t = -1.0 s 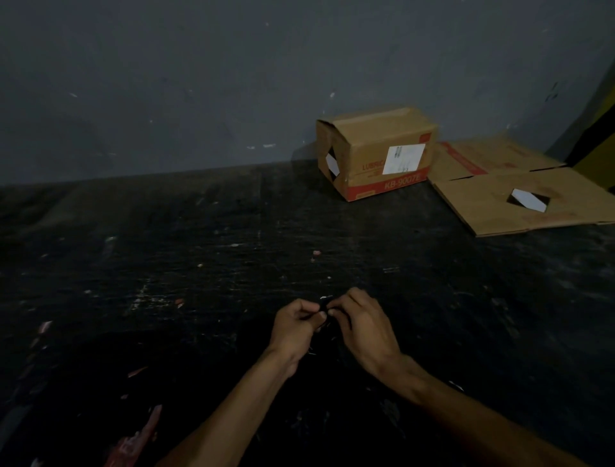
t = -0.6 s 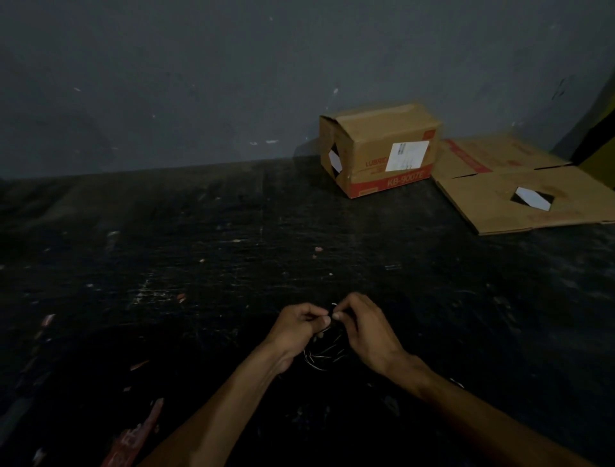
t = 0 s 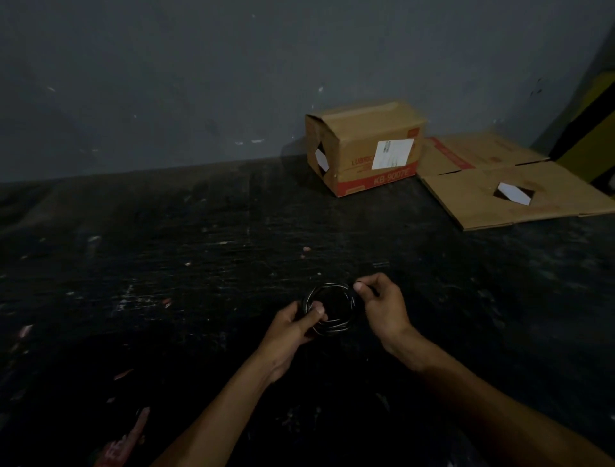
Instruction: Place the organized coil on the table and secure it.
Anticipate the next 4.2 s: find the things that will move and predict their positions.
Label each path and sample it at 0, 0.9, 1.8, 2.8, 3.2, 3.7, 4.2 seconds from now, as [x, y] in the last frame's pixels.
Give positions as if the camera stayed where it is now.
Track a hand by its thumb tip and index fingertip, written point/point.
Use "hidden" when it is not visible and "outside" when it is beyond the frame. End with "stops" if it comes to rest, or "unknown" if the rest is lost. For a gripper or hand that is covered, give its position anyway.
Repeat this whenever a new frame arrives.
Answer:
coiled black cable: [330, 308] [341, 313] [344, 323] [321, 292] [322, 291] [314, 288] [316, 290]
thin black twist tie: hidden [453, 367] [356, 293] [330, 273] [330, 283] [326, 291] [335, 296]
left hand: [323, 308]/[325, 304] [344, 299]/[333, 287] [351, 298]/[358, 306] [318, 267]/[326, 276] [324, 269]/[331, 280] [311, 265]/[320, 276] [313, 275]/[304, 257]
right hand: [357, 283]/[355, 282] [436, 381]/[441, 375] [356, 296]/[359, 288] [335, 267]/[335, 283] [333, 285]/[332, 274] [328, 289]/[328, 292] [337, 301]/[336, 292]

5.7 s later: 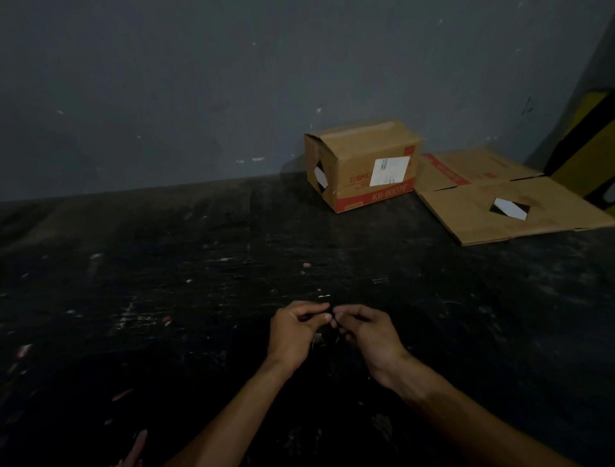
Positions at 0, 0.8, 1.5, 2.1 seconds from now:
coiled black cable: [325, 329] [325, 348] [334, 336] [327, 353]
thin black twist tie: [332, 314] [335, 327] hidden hidden
left hand: [330, 317]/[331, 303] [334, 337]/[321, 316] [320, 339]/[314, 327] [308, 355]/[306, 345]
right hand: [335, 317]/[332, 311] [339, 326]/[338, 327] [357, 314]/[355, 316] [355, 350]/[344, 342]

